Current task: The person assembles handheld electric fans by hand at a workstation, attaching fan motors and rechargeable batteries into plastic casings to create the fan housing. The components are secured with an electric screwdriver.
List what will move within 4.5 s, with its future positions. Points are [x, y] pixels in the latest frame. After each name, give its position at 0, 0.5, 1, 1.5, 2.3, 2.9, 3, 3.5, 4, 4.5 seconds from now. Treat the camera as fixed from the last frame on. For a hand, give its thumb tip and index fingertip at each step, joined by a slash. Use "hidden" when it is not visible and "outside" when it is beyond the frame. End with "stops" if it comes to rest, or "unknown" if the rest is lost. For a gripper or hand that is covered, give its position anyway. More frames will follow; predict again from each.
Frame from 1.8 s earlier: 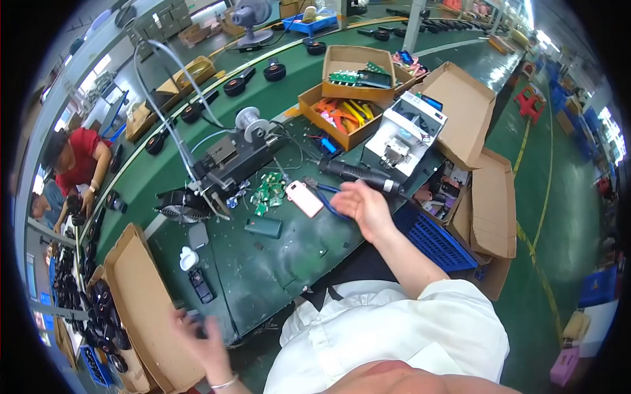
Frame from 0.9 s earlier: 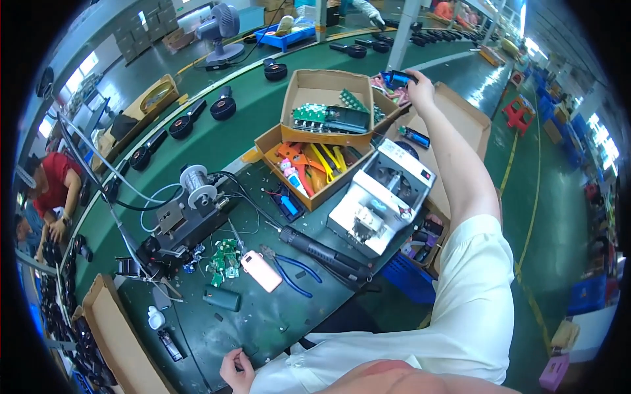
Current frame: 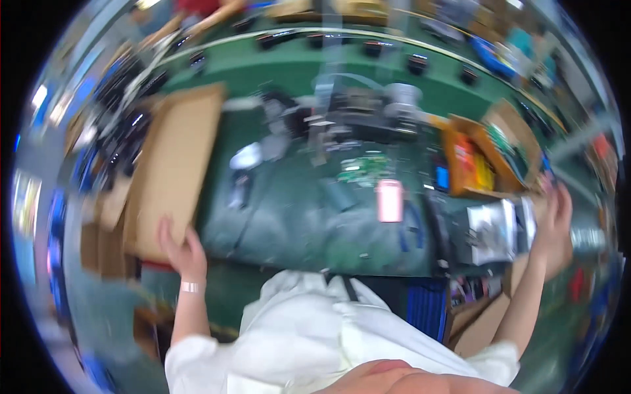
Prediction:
empty cardboard tray: [175, 172] [192, 188] [209, 184] [195, 167] [98, 169] [115, 180] stops
cardboard tray of black fans: [123, 153] [123, 153] [122, 167] [134, 204] [170, 194] stops
black handheld fan: hidden hidden hidden hidden [144, 161] [147, 155] [140, 164] [123, 166] [185, 198] [270, 186]
black fan handle cover: hidden hidden hidden hidden hidden hidden hidden [138, 181] [206, 232] [279, 225]
left hand: [187, 228]/[169, 219] [188, 260]/[164, 259] [139, 187]/[137, 183] [196, 211]/[194, 202] [98, 225]/[98, 223] [149, 153]/[149, 168] [148, 158]/[147, 171] [133, 170]/[133, 168] [201, 221]/[203, 198] [280, 216]/[284, 191]
right hand: [555, 194]/[556, 184] [219, 244]/[228, 226] [285, 234]/[283, 202] [267, 213]/[269, 180] [222, 270]/[210, 241] [234, 253]/[227, 237] [231, 256]/[222, 247] [214, 250]/[217, 210] [213, 239]/[212, 222] [473, 271]/[454, 255]

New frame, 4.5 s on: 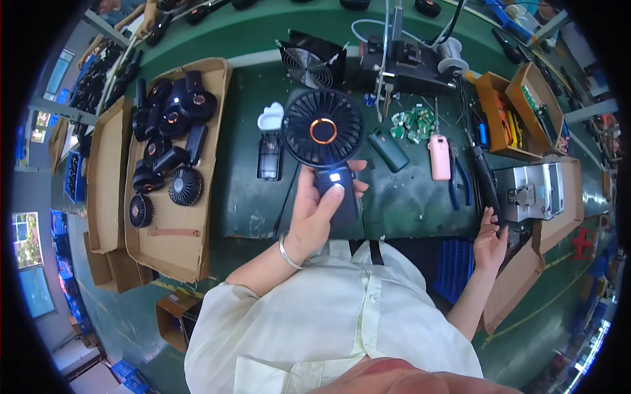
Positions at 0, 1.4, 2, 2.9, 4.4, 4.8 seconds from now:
black handheld fan: [327, 150] [376, 203] [385, 205] [373, 204] [342, 208] [341, 212]
black electric screwdriver: [486, 182] [462, 288] [456, 281] [477, 266] [476, 185] [476, 185]
left hand: [341, 185]/[336, 154] [390, 229]/[394, 218] [395, 228]/[396, 221] [389, 226]/[394, 213] [359, 217]/[362, 209] [357, 217]/[358, 206]
right hand: [506, 224]/[489, 208] [471, 292]/[479, 262] [483, 324]/[466, 264] [502, 313]/[484, 246] [353, 236]/[369, 217] [348, 233]/[366, 215]

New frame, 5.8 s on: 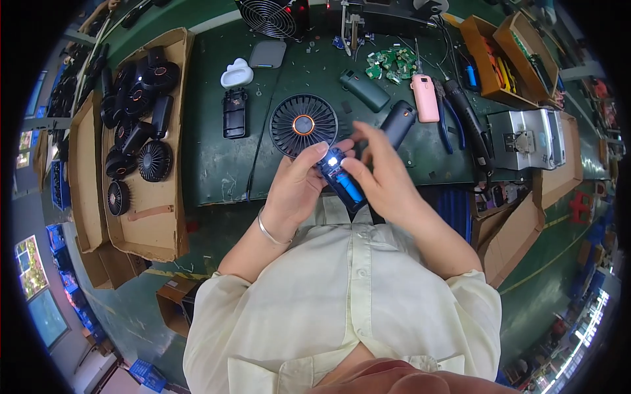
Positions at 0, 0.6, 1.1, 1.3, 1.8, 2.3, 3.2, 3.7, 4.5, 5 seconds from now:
black handheld fan: [317, 146] [317, 144] [286, 116] [282, 115] [291, 119] [293, 121] [325, 128] [313, 137] [331, 146] [344, 147]
black electric screwdriver: [468, 122] [468, 122] [468, 122] [468, 122] [468, 122] [468, 122] [468, 122] [499, 126] [479, 202] [461, 233]
black fan handle cover: [396, 125] [396, 125] [396, 125] [407, 118] [331, 161] [326, 167] [362, 170] hidden hidden hidden
left hand: [324, 145]/[337, 138] [333, 159]/[344, 145] [298, 128]/[313, 113] [293, 124]/[305, 111] [296, 126]/[310, 112] [319, 131]/[313, 115] [348, 157]/[349, 128] [318, 165]/[338, 142] [356, 165]/[361, 157] [367, 172]/[372, 164]
right hand: [349, 161]/[362, 127] [359, 144]/[355, 127] [401, 145]/[417, 120] [400, 136]/[417, 114] [339, 179]/[342, 146] [337, 181]/[339, 149] [501, 161]/[483, 148] [545, 171]/[534, 146] [500, 228]/[469, 168] [439, 238]/[460, 214]

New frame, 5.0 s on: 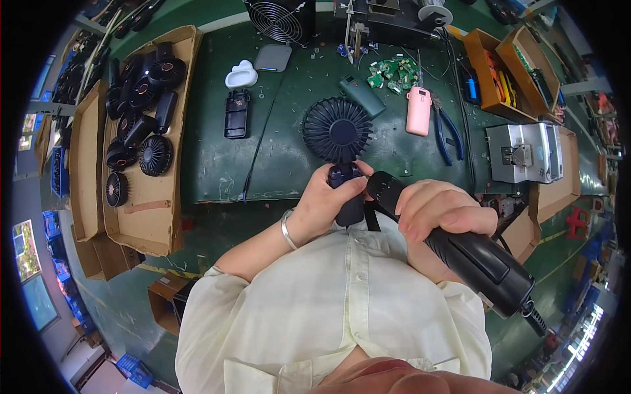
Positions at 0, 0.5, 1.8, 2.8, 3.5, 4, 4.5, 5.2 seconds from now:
black handheld fan: [341, 153] [350, 162] [197, 82] [133, 31] [133, 31] [133, 31] [133, 31] hidden
black handheld fan: [128, 146] [128, 146] [128, 146] [162, 124] [307, 130] [319, 146] [346, 158] [332, 157]
black electric screwdriver: [452, 241] [442, 265] [430, 187] [423, 191] [424, 173] [452, 205] [428, 245] [444, 245]
black fan handle cover: hidden hidden hidden hidden [313, 178] [316, 192] hidden hidden
left hand: [363, 179]/[368, 172] [370, 194]/[374, 184] [223, 100]/[217, 90] [184, 149]/[162, 132] [316, 168]/[311, 136] [333, 180]/[335, 164] [357, 189]/[364, 178] [359, 189]/[360, 172]
right hand: [429, 244]/[451, 220] [417, 266]/[435, 257] [473, 228]/[412, 155] [408, 185]/[395, 166] [423, 171]/[391, 146] [482, 231]/[439, 162] [427, 253]/[438, 225] [467, 264]/[467, 223]

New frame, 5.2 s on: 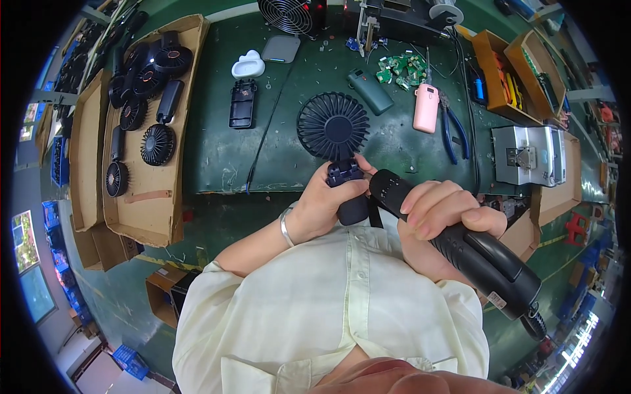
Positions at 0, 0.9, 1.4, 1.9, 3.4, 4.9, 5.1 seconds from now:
black handheld fan: [339, 151] [338, 143] [339, 140] [326, 155] [322, 149] [292, 115] [298, 119]
black electric screwdriver: [456, 241] [510, 139] [478, 143] stops
black fan handle cover: hidden hidden [358, 168] hidden [402, 123] [357, 145] [339, 157]
left hand: [365, 184]/[367, 166] [331, 164]/[355, 155] [330, 146]/[345, 132] [336, 155]/[339, 146] [322, 144]/[336, 145] [306, 124]/[315, 110] [313, 130]/[318, 114]
right hand: [476, 262]/[477, 220] [529, 149]/[529, 138] [378, 164]/[392, 141] [341, 182]/[354, 155] [388, 133]/[416, 105] [364, 169]/[375, 141] [342, 175]/[347, 149]

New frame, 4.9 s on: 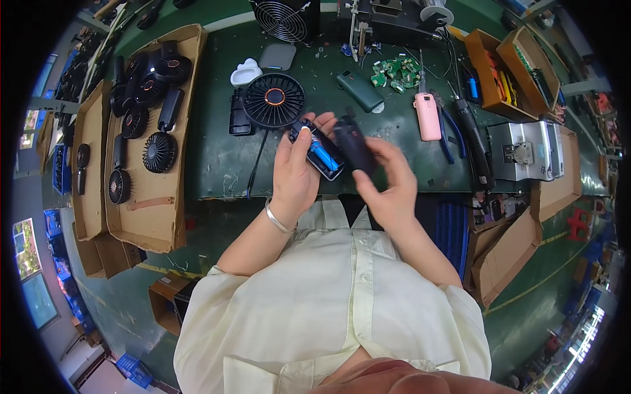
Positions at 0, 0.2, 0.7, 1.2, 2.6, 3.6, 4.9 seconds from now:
black handheld fan: [290, 120] [296, 123] [302, 123] [327, 133] [335, 149] [294, 147] [342, 153]
black electric screwdriver: [474, 141] [474, 141] [474, 141] [474, 141] [455, 191] [405, 153] [429, 192]
black fan handle cover: [354, 148] [337, 161] [330, 165] [342, 176] hidden hidden hidden
left hand: [304, 129]/[312, 115] [310, 134]/[315, 119] [322, 139]/[320, 123] [346, 162]/[350, 132] [361, 173]/[364, 163] [323, 159]/[323, 152] [361, 185]/[358, 168]
right hand: [362, 171]/[372, 143] [340, 178]/[344, 152] [336, 192]/[335, 162] [498, 181]/[482, 171] [485, 238]/[459, 189] [436, 165]/[402, 134] [477, 250]/[464, 219]

